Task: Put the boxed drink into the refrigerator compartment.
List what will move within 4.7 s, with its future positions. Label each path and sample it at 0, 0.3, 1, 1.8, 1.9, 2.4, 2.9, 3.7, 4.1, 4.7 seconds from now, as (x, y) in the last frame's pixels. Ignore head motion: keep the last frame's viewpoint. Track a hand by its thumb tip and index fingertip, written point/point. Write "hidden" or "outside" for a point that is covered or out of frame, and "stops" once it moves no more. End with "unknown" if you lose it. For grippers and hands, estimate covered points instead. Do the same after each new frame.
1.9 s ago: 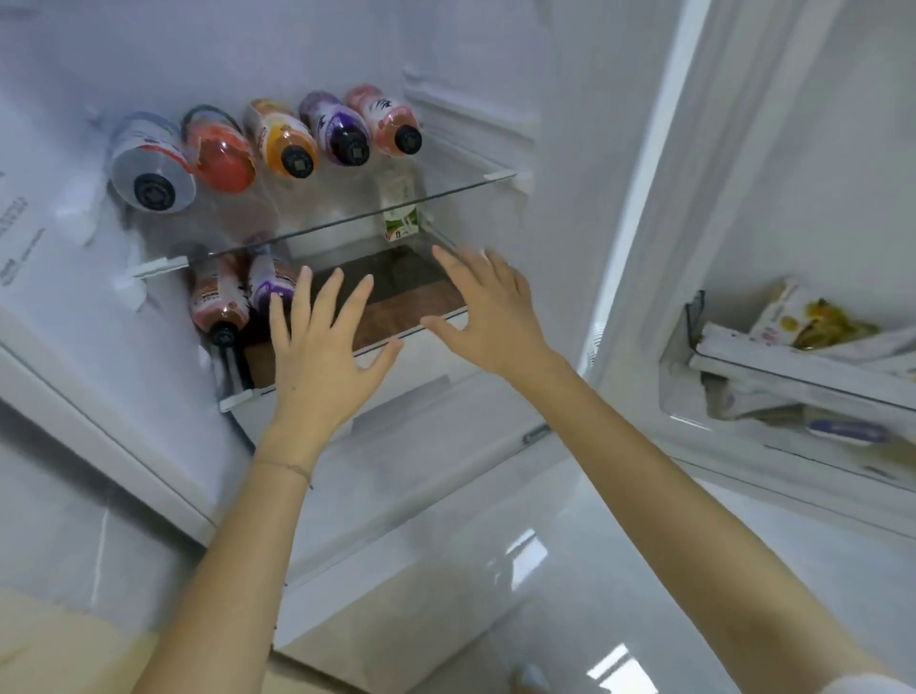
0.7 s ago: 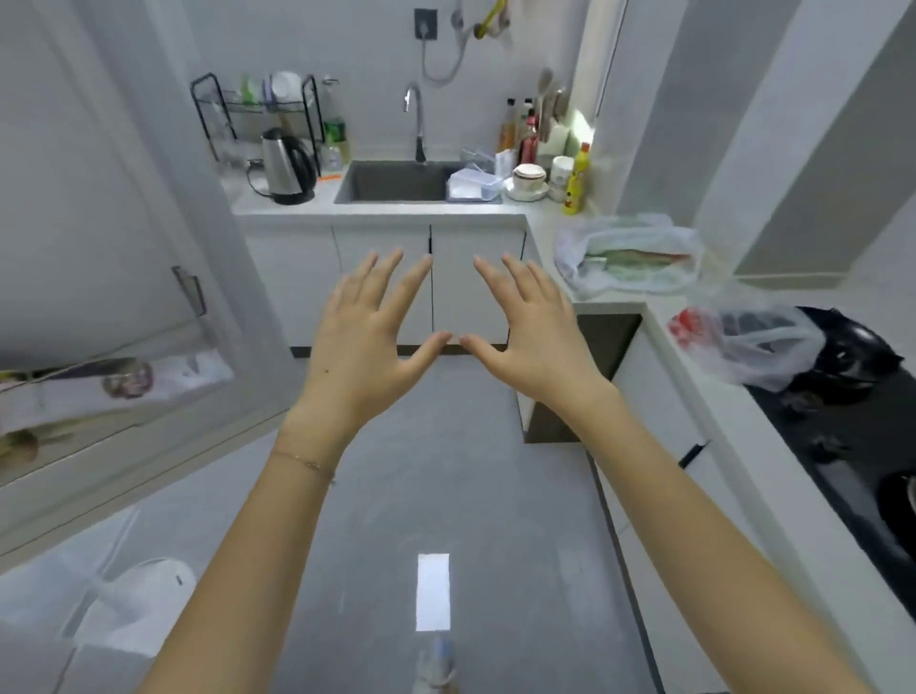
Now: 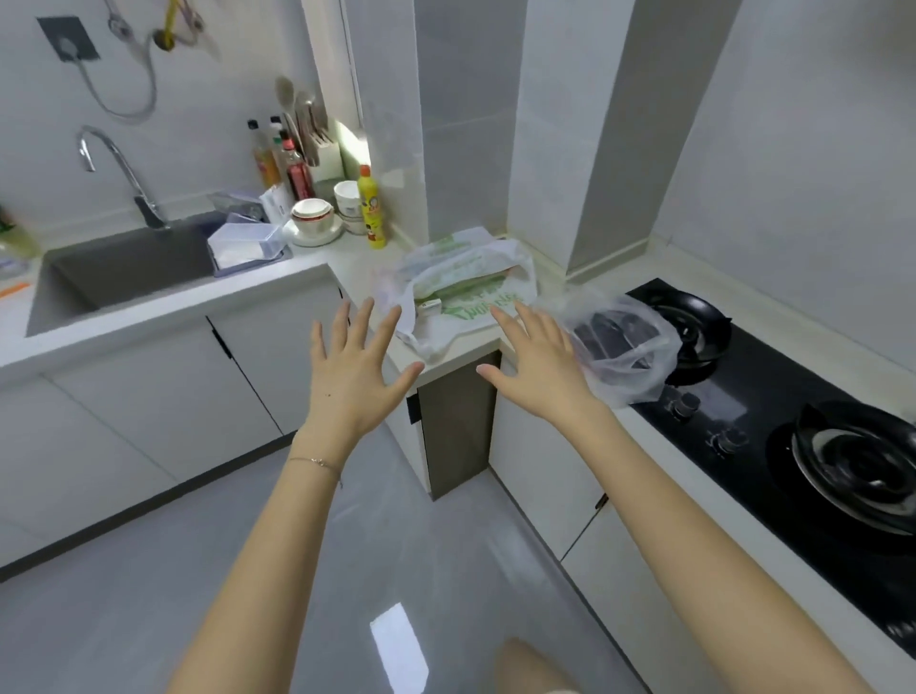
blue and white drink carton with cap: hidden hidden hidden hidden hidden hidden (436, 268) (436, 268) (437, 271) (451, 257)
left hand: (418, 358)/(396, 303) (437, 310)/(418, 273) (444, 269)/(427, 259) (453, 274)/(459, 272) (457, 285)/(462, 276) (434, 288)/(436, 268) (430, 275)/(429, 251) (408, 290)/(409, 261) (400, 276)/(410, 261) (426, 263)/(420, 255)
right hand: (481, 362)/(496, 303) (481, 309)/(493, 266) (466, 282)/(468, 262) (463, 277)/(465, 274) (472, 275)/(472, 274) (476, 259)/(471, 235) (471, 251)/(463, 241) (443, 274)/(445, 258) (440, 283)/(444, 263) (450, 263)/(462, 252)

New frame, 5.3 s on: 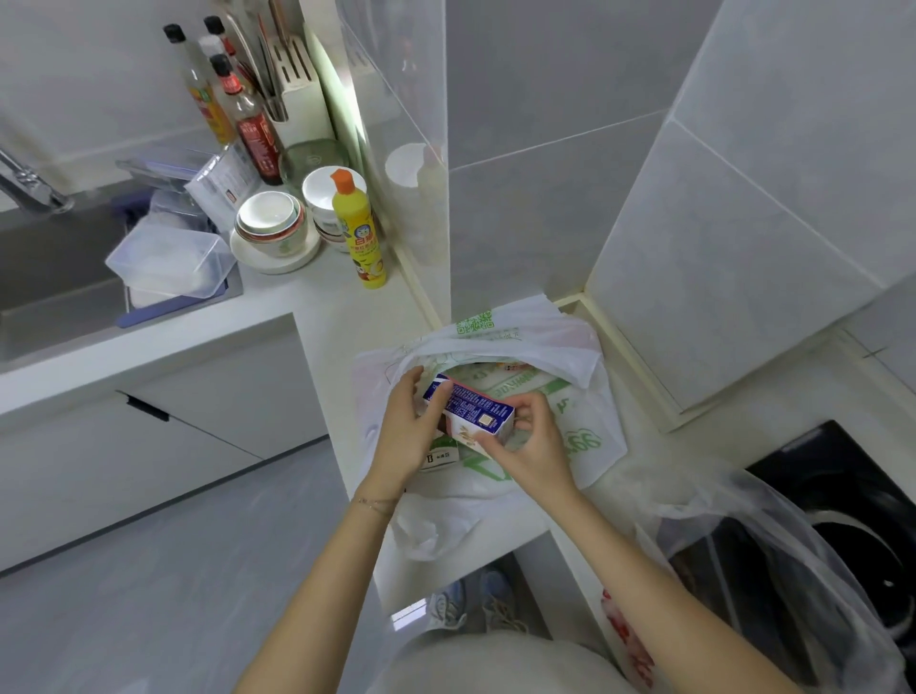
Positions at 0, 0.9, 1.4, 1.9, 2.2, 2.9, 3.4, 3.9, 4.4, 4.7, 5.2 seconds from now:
blue and white drink carton with cap: (471, 412) (357, 448) (352, 447) (425, 424) (445, 435) (396, 495) outside hidden hidden hidden hidden
green and white drink carton with straw: (441, 449) (435, 439) (441, 437) (509, 422) (524, 435) (493, 453) outside hidden hidden hidden hidden
left hand: (447, 383)/(429, 365) (388, 459)/(333, 417) (382, 458)/(330, 416) (445, 452)/(417, 392) (468, 466)/(442, 405) (433, 505)/(381, 451) outside unknown
right hand: (477, 437)/(506, 408) (410, 473)/(445, 414) (423, 467)/(456, 413) (485, 441)/(515, 405) (500, 445)/(538, 403) (472, 477)/(495, 455) outside unknown

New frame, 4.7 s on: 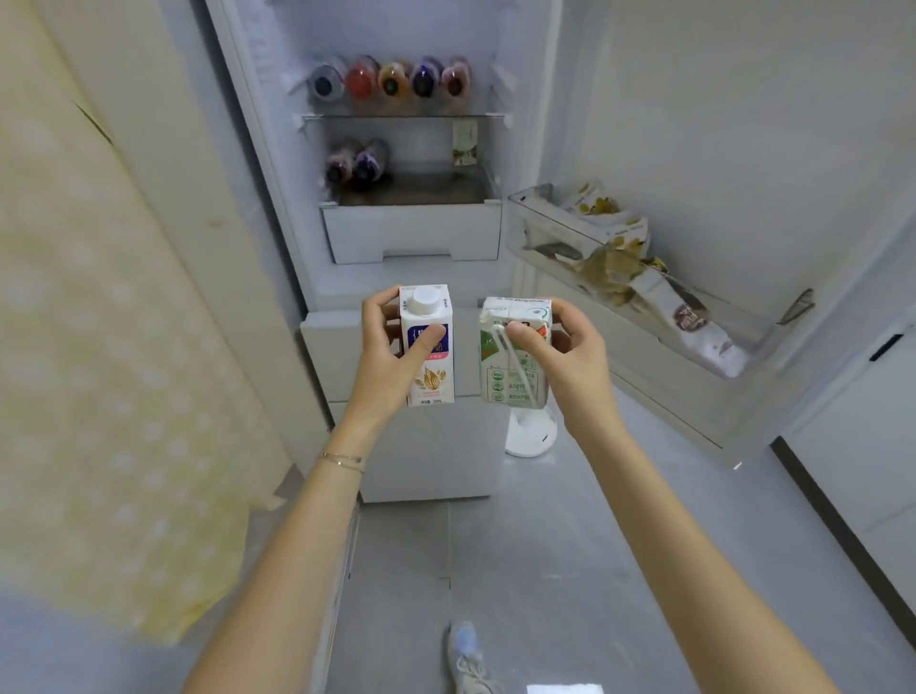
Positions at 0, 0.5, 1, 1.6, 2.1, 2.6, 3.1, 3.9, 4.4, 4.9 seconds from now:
blue and white drink carton with cap: (428, 345) (364, 220) (382, 168) (410, 149) (417, 153) (422, 143) (419, 136) (412, 129) stops
green and white drink carton with straw: (515, 352) (419, 217) (427, 175) (441, 162) (448, 159) (451, 162) (452, 164) (441, 158) stops
left hand: (436, 328)/(408, 293) (371, 215)/(350, 191) (389, 167)/(381, 151) (417, 147)/(405, 137) (423, 157)/(410, 139) (426, 146)/(419, 142) (423, 140)/(418, 137) (432, 166)/(435, 157) (433, 170)/(432, 157) (435, 163)/(433, 150)
right hand: (512, 326)/(519, 313) (418, 200)/(426, 190) (431, 162)/(439, 155) (448, 152)/(456, 147) (451, 151)/(461, 143) (457, 173)/(468, 164) (459, 177)/(467, 168) (447, 168)/(455, 161) (447, 177)/(458, 165) (438, 177)/(448, 160)

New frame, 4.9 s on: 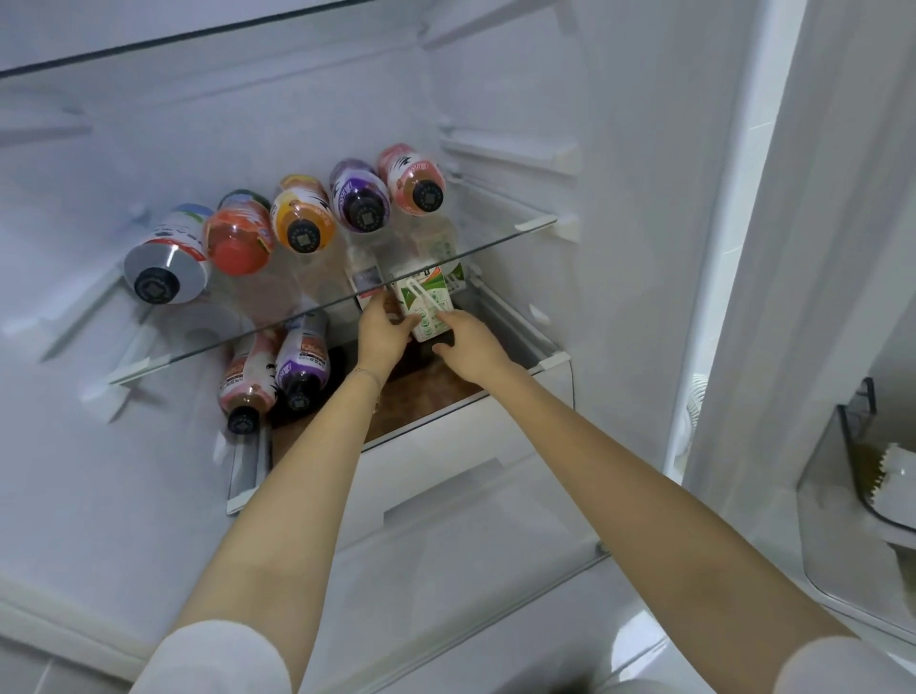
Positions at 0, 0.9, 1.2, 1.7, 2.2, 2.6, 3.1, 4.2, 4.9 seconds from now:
green and white drink carton with straw: (425, 302) (414, 293) (410, 291) (406, 285) (402, 280) (401, 279) (401, 279) (401, 279) hidden
left hand: (417, 320)/(404, 299) (413, 339)/(410, 311) (407, 336)/(404, 305) (374, 324)/(357, 297) (382, 330)/(377, 293) (401, 335)/(376, 304) (373, 395)/(346, 349) (576, 655)/(523, 524) unknown
right hand: (433, 344)/(438, 307) (424, 330)/(423, 305) (419, 327)/(423, 302) (407, 324)/(418, 300) (397, 325)/(405, 302) (406, 333)/(418, 302) (405, 366)/(415, 322) outside/(638, 567) unknown

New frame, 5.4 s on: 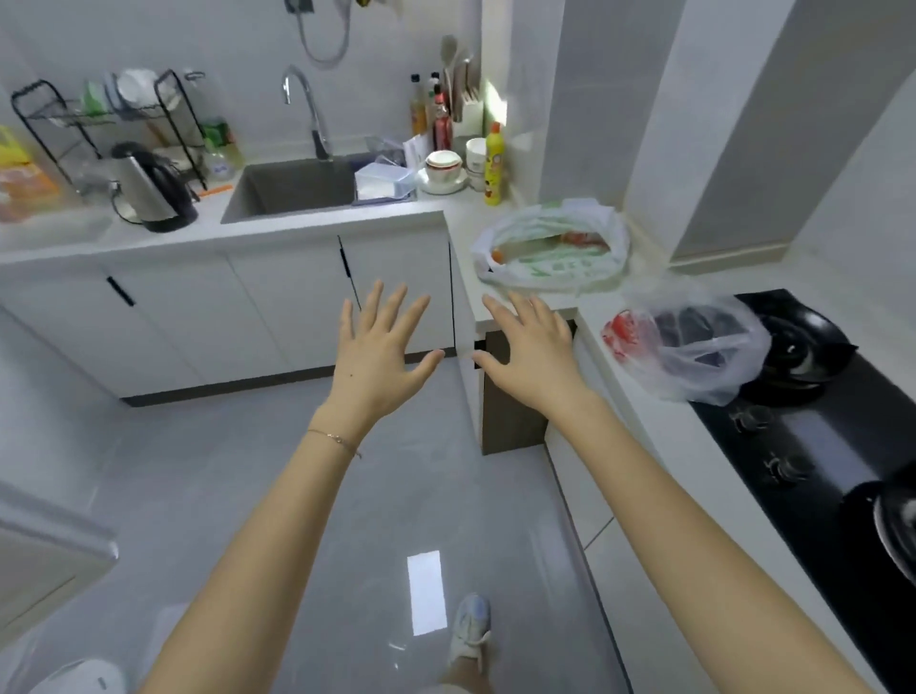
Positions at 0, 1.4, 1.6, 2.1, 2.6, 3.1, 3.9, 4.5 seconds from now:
orange drink bottle with black cap: (499, 255) (499, 255) (499, 255) (497, 249) (525, 213) stops
orange drink bottle with black cap: (580, 239) hidden hidden hidden hidden hidden hidden (565, 221)
left hand: (439, 347)/(423, 290) (501, 256)/(503, 240) (492, 259)/(491, 242) (489, 254)/(486, 244) (522, 230)/(521, 205) (535, 218)/(532, 198) (537, 228)/(529, 211) (537, 227)/(529, 213)
right hand: (475, 346)/(490, 291) (520, 252)/(522, 245) (505, 255)/(508, 258) (490, 260)/(499, 260) (522, 205)/(534, 214) (565, 217)/(565, 214) (565, 229)/(566, 220) (561, 241)/(566, 222)

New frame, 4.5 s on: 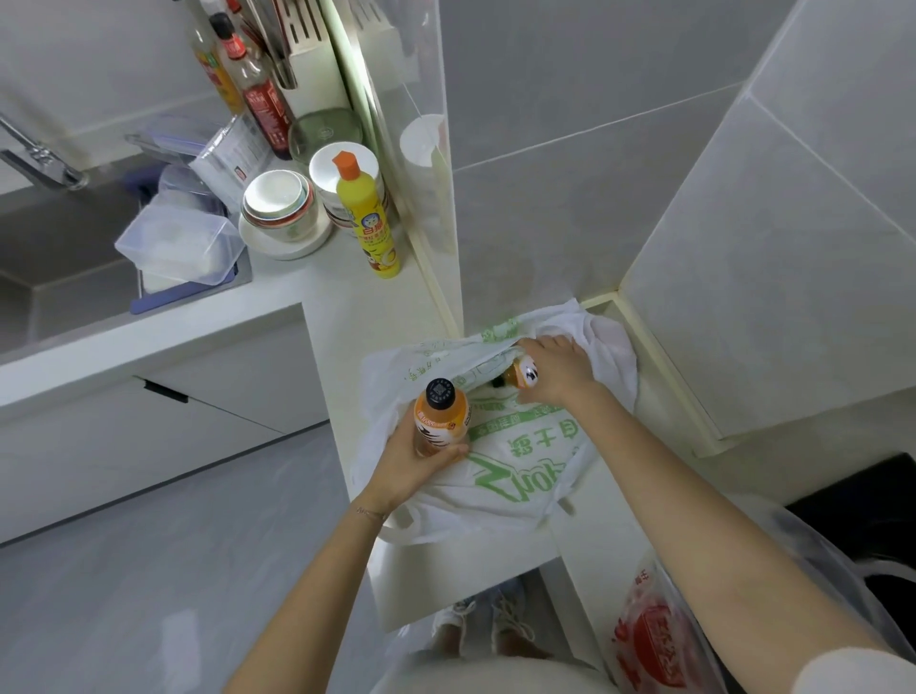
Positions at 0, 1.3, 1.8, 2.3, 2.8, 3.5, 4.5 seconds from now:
orange drink bottle with black cap: (441, 418) (434, 432) (434, 430) (435, 437) (392, 611) hidden hidden
orange drink bottle with black cap: (521, 373) (535, 412) (520, 439) (513, 447) (487, 575) outside hidden
left hand: (468, 448)/(446, 400) (465, 459)/(435, 409) (465, 458)/(436, 409) (463, 460)/(424, 415) (431, 628)/(367, 583) unknown
right hand: (517, 399)/(520, 341) (533, 387)/(538, 373) (488, 468)/(518, 404) (492, 476)/(520, 440) (470, 633)/(495, 553) outside unknown

